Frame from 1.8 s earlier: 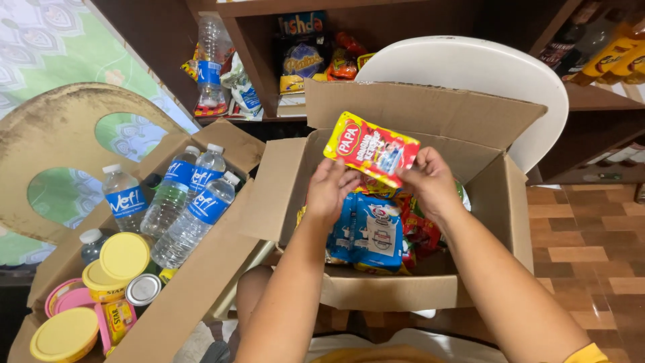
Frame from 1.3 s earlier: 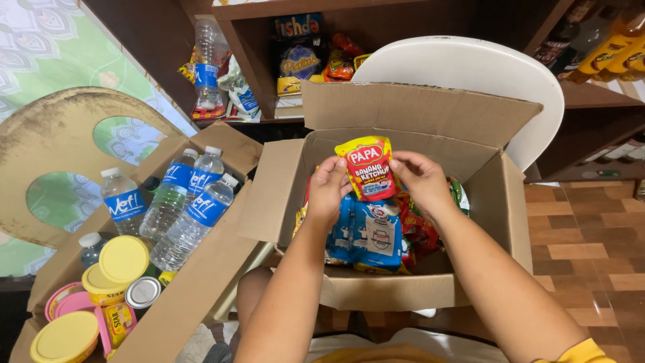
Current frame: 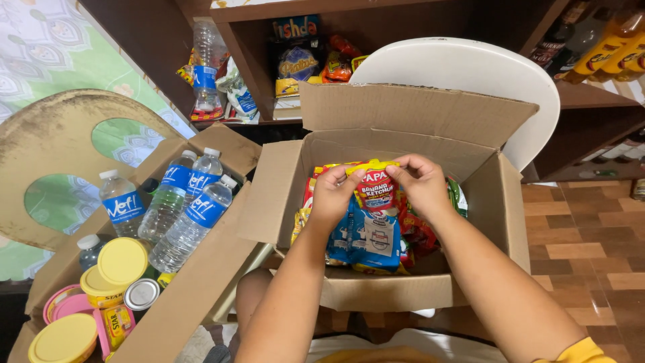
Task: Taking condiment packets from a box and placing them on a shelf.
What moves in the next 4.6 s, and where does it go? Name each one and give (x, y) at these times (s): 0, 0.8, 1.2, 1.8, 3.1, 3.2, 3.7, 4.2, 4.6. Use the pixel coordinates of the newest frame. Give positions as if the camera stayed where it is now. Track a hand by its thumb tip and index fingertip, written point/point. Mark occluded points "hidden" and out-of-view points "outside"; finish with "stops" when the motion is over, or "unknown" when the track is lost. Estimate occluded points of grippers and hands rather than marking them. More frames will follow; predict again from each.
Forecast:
red and yellow Papa banana ketchup pouch: (373, 186) (368, 186) (372, 186) (373, 187) (348, 138) (342, 124) outside hidden outside
left hand: (362, 171)/(366, 167) (357, 168)/(361, 165) (364, 169)/(369, 165) (359, 169)/(364, 165) (322, 153)/(322, 147) (313, 139)/(314, 135) outside outside outside
right hand: (391, 169)/(391, 167) (384, 172)/(387, 169) (387, 172)/(388, 169) (399, 168)/(401, 167) (381, 134)/(379, 129) (375, 123)/(372, 118) outside outside outside

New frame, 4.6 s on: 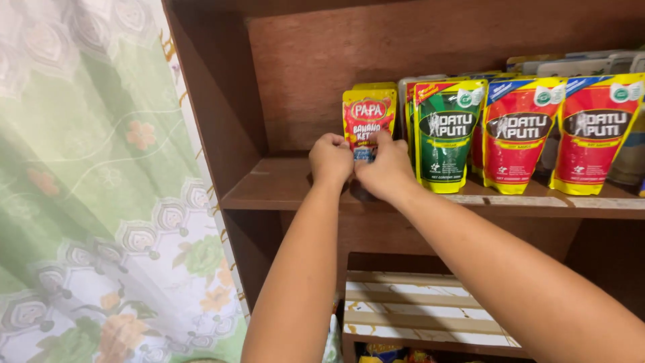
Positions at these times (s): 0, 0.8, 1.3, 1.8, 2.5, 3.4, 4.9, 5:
red and yellow Papa banana ketchup pouch: (369, 127) (371, 125) (370, 123) (371, 122) (384, 145) hidden hidden hidden
left hand: (345, 143)/(345, 145) (359, 156)/(357, 141) (356, 155)/(358, 138) (355, 158)/(357, 141) (358, 193)/(368, 162) outside outside outside
right hand: (359, 165)/(373, 136) (358, 161)/(371, 141) (357, 160)/(364, 147) (357, 158)/(367, 142) (426, 239)/(420, 212) outside outside outside

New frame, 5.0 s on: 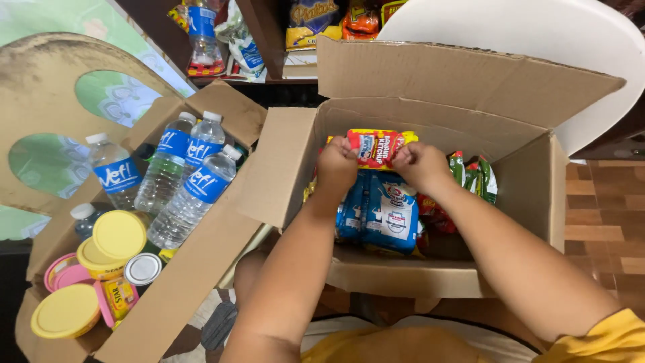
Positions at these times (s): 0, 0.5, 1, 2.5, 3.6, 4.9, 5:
red and yellow Papa banana ketchup pouch: (379, 148) (382, 186) (387, 199) (389, 183) (389, 150) (393, 161) (388, 158)
left hand: (356, 149)/(352, 148) (379, 167)/(387, 161) (379, 176)/(381, 167) (381, 176)/(376, 162) (334, 128)/(344, 140) (368, 139)/(377, 137) (360, 137)/(375, 133)
right hand: (397, 165)/(401, 166) (395, 173)/(395, 152) (394, 179)/(400, 166) (402, 170)/(402, 164) (436, 127)/(426, 130) (442, 124)/(431, 119) (429, 132)/(424, 125)

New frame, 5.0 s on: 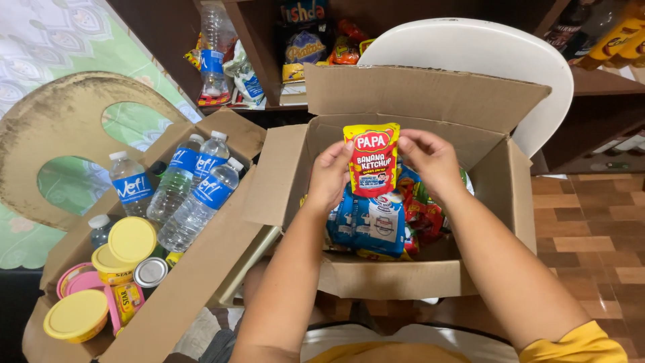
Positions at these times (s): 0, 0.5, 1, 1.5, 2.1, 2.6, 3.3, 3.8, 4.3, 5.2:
red and yellow Papa banana ketchup pouch: (372, 160) (375, 164) (379, 166) (381, 168) (371, 162) (364, 156) (325, 62) outside hidden outside
left hand: (348, 144)/(361, 141) (353, 146)/(363, 144) (359, 150)/(367, 148) (364, 152)/(371, 153) (348, 144)/(356, 140) (340, 135)/(349, 130) (293, 80)/(297, 77) outside outside outside
right hand: (406, 139)/(402, 134) (401, 142)/(399, 131) (409, 136)/(403, 139) (400, 143)/(400, 143) (395, 151)/(393, 146) (386, 157)/(385, 152) (362, 61)/(356, 55) outside outside outside

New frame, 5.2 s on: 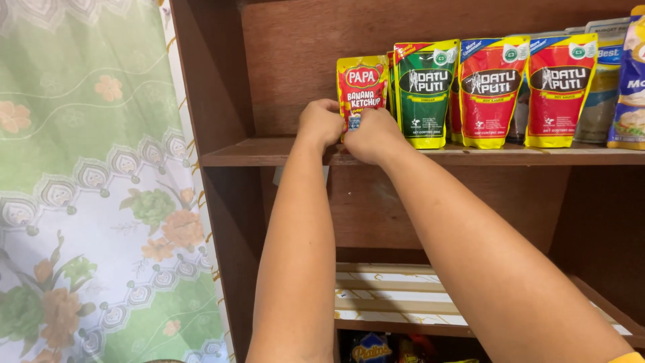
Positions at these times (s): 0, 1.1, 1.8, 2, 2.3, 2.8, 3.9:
red and yellow Papa banana ketchup pouch: (363, 96) (361, 99) (371, 107) (371, 107) (371, 107) hidden hidden
left hand: (343, 125)/(342, 110) (342, 124)/(342, 114) (339, 153)/(342, 131) (355, 198)/(357, 172) (458, 320)/(469, 294) outside outside
right hand: (346, 138)/(359, 126) (348, 142)/(356, 134) (362, 190)/(351, 156) (420, 207)/(408, 179) (539, 321)/(516, 301) outside outside

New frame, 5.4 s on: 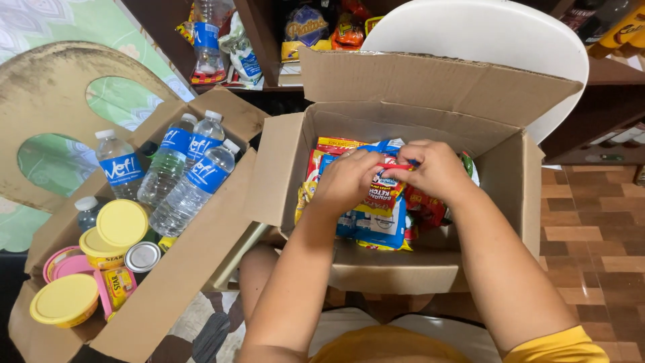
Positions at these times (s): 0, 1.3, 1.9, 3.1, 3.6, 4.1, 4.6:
red and yellow Papa banana ketchup pouch: (382, 189) (385, 160) (382, 153) (380, 152) (386, 154) (379, 152) (388, 155)
left hand: (378, 168)/(381, 160) (368, 146)/(365, 145) (345, 135)/(348, 138) (354, 136)/(364, 135) (360, 137)/(369, 137) (357, 131)/(367, 129) (369, 136)/(381, 141)
right hand: (387, 176)/(406, 167) (397, 154)/(395, 152) (402, 152)/(402, 140) (400, 148)/(398, 142) (385, 160)/(389, 141) (396, 141)/(395, 141) (414, 130)/(411, 127)

